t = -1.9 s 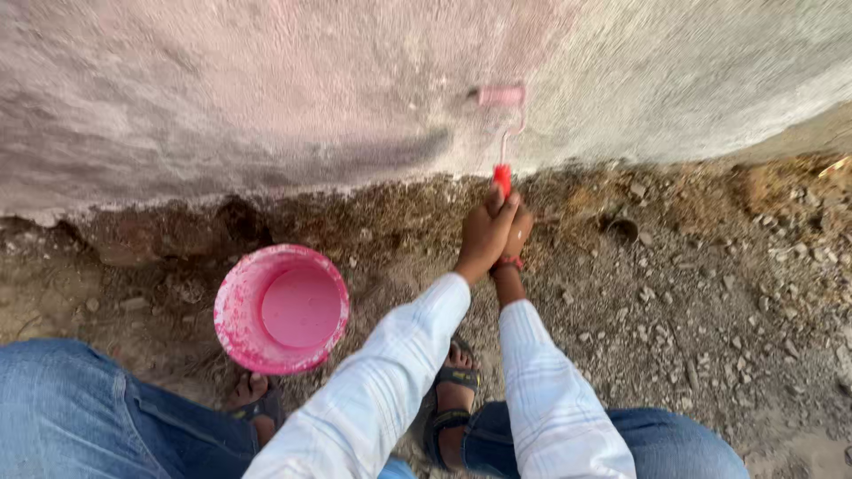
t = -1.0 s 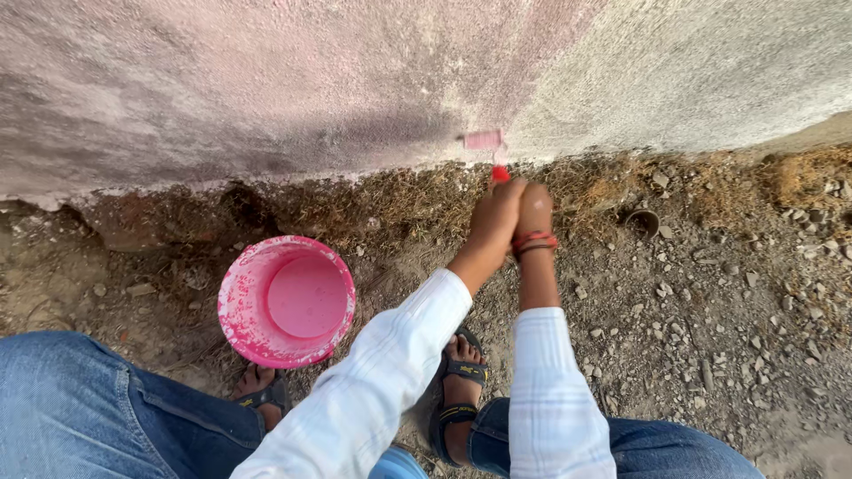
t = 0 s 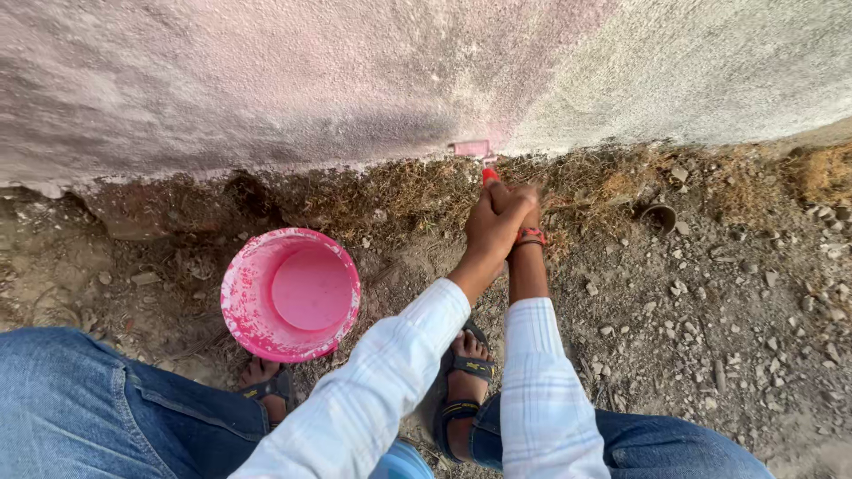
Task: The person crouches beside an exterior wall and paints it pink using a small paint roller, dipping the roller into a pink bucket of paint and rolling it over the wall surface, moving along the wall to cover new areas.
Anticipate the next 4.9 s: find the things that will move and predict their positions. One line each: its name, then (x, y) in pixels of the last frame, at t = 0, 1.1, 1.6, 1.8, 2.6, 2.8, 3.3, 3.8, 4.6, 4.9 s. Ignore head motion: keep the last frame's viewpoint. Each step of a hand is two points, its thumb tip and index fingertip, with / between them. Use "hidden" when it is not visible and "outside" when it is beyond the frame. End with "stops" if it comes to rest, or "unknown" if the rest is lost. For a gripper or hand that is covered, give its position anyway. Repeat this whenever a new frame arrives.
small paint roller with red handle: (487, 169) (460, 167) (455, 126) (455, 124) (464, 172) (471, 164) (485, 155) (494, 146) (520, 84) (515, 94)
left hand: (529, 199)/(517, 194) (487, 197)/(483, 194) (482, 207)/(462, 161) (478, 206)/(472, 176) (485, 234)/(473, 206) (484, 258)/(461, 214) (511, 284)/(471, 218) (530, 285)/(485, 202) (553, 225)/(535, 135) (546, 239)/(527, 144)
right hand: (483, 197)/(495, 208) (454, 180)/(460, 205) (447, 152)/(453, 181) (448, 156)/(453, 181) (460, 176)/(460, 202) (471, 183)/(462, 201) (483, 177)/(473, 190) (492, 159)/(480, 182) (528, 157)/(515, 169) (518, 164)/(507, 174)

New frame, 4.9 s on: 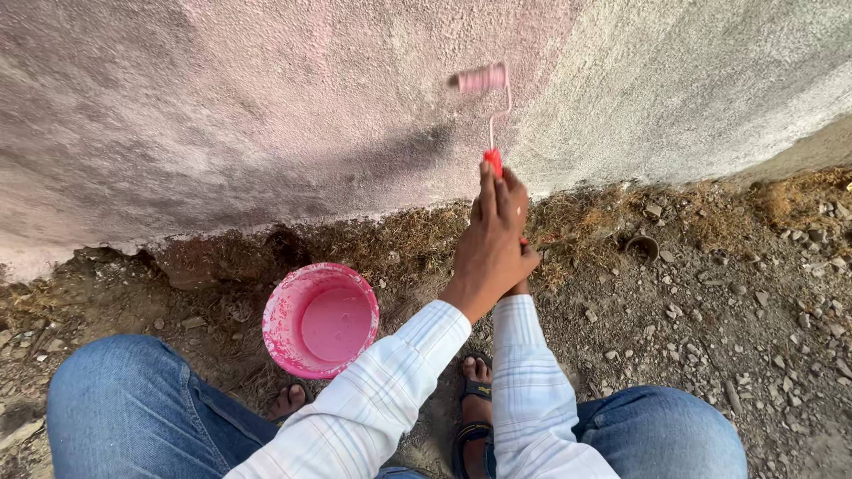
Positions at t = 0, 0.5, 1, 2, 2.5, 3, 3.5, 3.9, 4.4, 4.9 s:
small paint roller with red handle: (493, 146) (495, 121) (520, 104) (552, 90) outside outside outside (569, 125) (583, 97) (562, 124)
left hand: (527, 249)/(500, 175) (525, 232)/(500, 157) (524, 218)/(513, 148) (577, 200)/(559, 136) (720, 82)/outside (715, 107)/(679, 28) (651, 119)/(637, 24) (611, 202)/(579, 157) (617, 182)/(590, 127) (586, 199)/(565, 144)
right hand: (504, 203)/(499, 214) (505, 193)/(502, 200) (501, 185)/(501, 189) (548, 156)/(550, 149) (681, 45)/(673, 28) (667, 68)/(667, 44) (609, 92)/(613, 64) (568, 168)/(569, 141) (582, 158)/(584, 131) (558, 169)/(555, 146)

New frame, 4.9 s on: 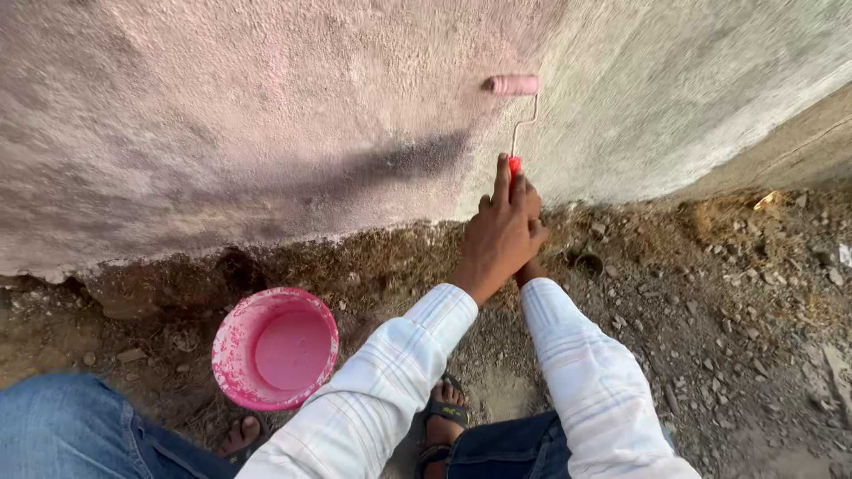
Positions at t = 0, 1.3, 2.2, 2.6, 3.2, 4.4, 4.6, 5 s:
small paint roller with red handle: (514, 152) (443, 238) (327, 339) (364, 337) (397, 329) (486, 213) (623, 65) outside
pink paint bucket: (274, 349) (274, 349) (297, 343) (346, 350) (389, 341) stops
left hand: (538, 223)/(517, 171) (478, 250)/(476, 258) (275, 365)/(274, 356) (312, 362)/(317, 355) (355, 345)/(359, 341) (449, 271)/(426, 231) (561, 219)/(531, 157) (732, 178)/(694, 56)
right hand: (511, 192)/(509, 170) (456, 244)/(459, 250) (341, 340)/(344, 331) (363, 334)/(372, 334) (406, 335)/(410, 327) (512, 226)/(506, 213) (636, 123)/(638, 97) (609, 115)/(606, 92)

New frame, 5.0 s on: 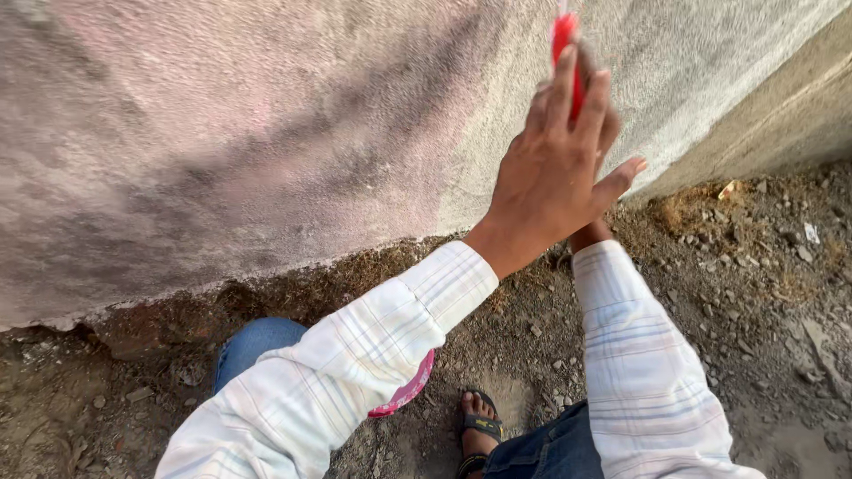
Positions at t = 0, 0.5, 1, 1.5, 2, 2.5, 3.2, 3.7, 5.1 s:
small paint roller with red handle: (564, 29) (556, 35) (532, 86) (499, 155) (498, 137) (498, 155) (487, 188) (467, 219) (473, 215)
left hand: (641, 166)/(593, 73) (608, 173)/(570, 77) (580, 201)/(542, 117) (540, 246)/(512, 180) (530, 228)/(511, 169) (539, 240)/(510, 180) (528, 266)/(494, 201) (514, 277)/(476, 228) (465, 359)/(463, 351)
right hand: (552, 126)/(547, 107) (540, 141)/(537, 122) (523, 162)/(522, 141) (497, 195)/(498, 173) (491, 190)/(495, 162) (493, 200)/(499, 172) (483, 240)/(483, 214) (467, 259)/(459, 249) (479, 216)/(473, 217)

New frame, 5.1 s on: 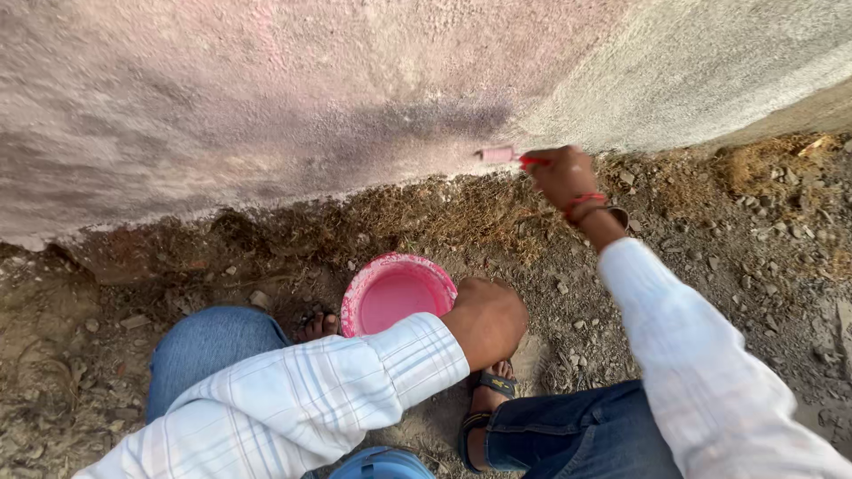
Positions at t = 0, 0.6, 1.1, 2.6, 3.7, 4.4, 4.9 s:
small paint roller with red handle: (524, 160) (508, 172) (510, 171) (596, 98) (581, 96) (540, 155) (556, 108)
left hand: (501, 338)/(497, 326) (481, 332)/(481, 313) (487, 327)/(485, 308) (461, 280)/(448, 271) (469, 295)/(449, 283) (442, 349)/(438, 296) (414, 352)/(407, 303)
right hand: (533, 163)/(524, 161) (514, 168)/(508, 169) (516, 165)/(507, 168) (615, 100)/(609, 98) (606, 109)/(595, 102) (531, 196)/(558, 155) (548, 159)/(572, 120)

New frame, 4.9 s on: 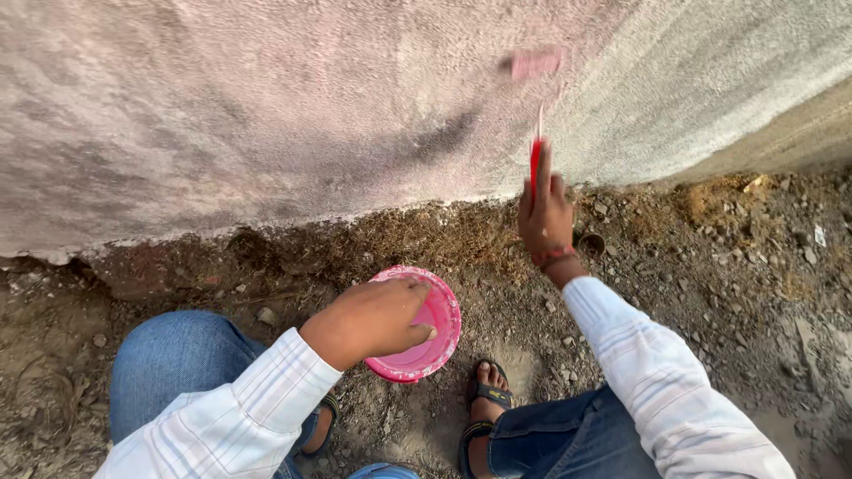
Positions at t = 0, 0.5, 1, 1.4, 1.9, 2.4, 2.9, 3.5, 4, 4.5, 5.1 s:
small paint roller with red handle: (538, 137) (474, 90) (426, 114) (384, 123) (351, 191) (355, 182) (275, 123) (251, 134) (209, 94) (162, 47) (145, 81)
left hand: (426, 334)/(418, 296) (442, 334)/(431, 298) (453, 298)/(430, 259) (466, 239)/(385, 166) (397, 251)/(354, 201) (410, 243)/(362, 188) (378, 210)/(270, 154) (340, 216)/(253, 157) (279, 176)/(185, 121) (279, 167)/(103, 93) (242, 166)/(110, 83)
right hand: (533, 179)/(551, 145) (515, 138)/(488, 113) (460, 149)/(447, 131) (391, 181)/(395, 140) (324, 248)/(328, 208) (336, 203)/(345, 166) (300, 174)/(305, 138) (255, 191)/(260, 158) (222, 173)/(228, 143) (214, 131)/(222, 105) (161, 198)/(161, 179)

